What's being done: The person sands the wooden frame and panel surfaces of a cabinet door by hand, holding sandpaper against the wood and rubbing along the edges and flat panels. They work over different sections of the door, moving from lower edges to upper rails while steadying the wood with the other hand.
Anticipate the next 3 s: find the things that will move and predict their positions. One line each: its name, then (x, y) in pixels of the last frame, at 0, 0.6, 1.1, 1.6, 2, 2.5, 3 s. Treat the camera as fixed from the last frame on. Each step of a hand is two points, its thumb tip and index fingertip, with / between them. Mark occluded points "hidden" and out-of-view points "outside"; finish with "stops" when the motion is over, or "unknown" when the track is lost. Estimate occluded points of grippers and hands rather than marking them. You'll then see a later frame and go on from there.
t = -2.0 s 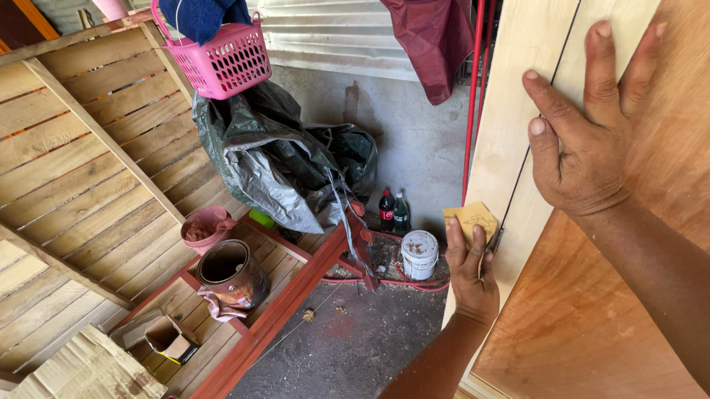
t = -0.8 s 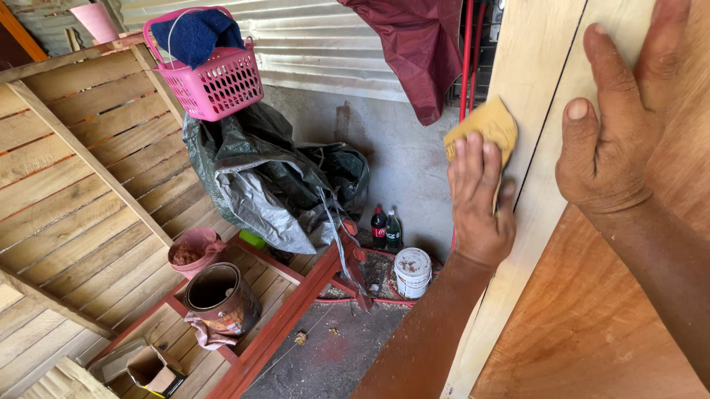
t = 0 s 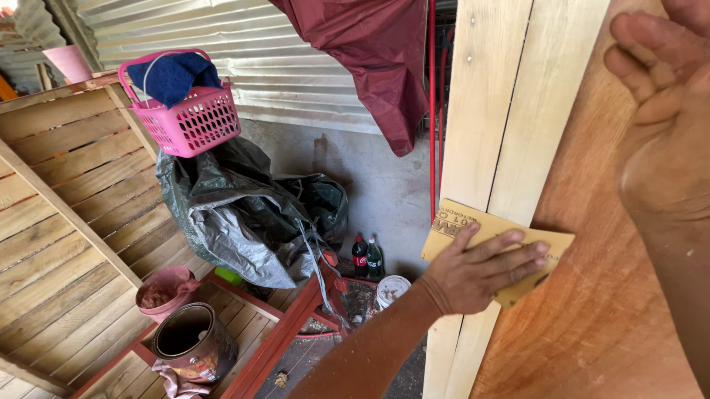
yellow sandpaper sheet: (496, 250) (498, 276) (473, 337) (478, 343) (514, 222) (514, 211) (538, 110)
left hand: (511, 268)/(568, 250) (496, 306)/(549, 291) (472, 371)/(500, 351) (472, 379)/(476, 356) (511, 276)/(565, 252) (530, 254)/(580, 218) (590, 157)/(660, 102)
right hand: (707, 95)/(641, 72) (624, 120)/(583, 84) (536, 182)/(523, 142) (531, 181)/(523, 142) (576, 136)/(557, 95) (618, 101)/(604, 61) (628, 88)/(624, 27)

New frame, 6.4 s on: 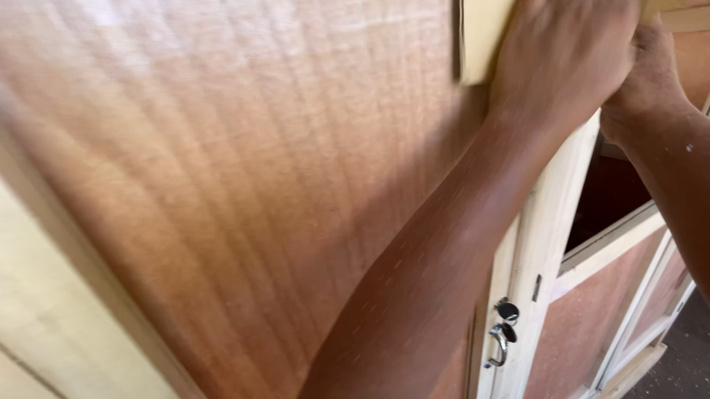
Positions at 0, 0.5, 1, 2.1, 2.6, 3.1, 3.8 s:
right hand: (567, 34)/(570, 28) (558, 47)/(555, 39) (506, 81)/(510, 86) outside outside outside unknown

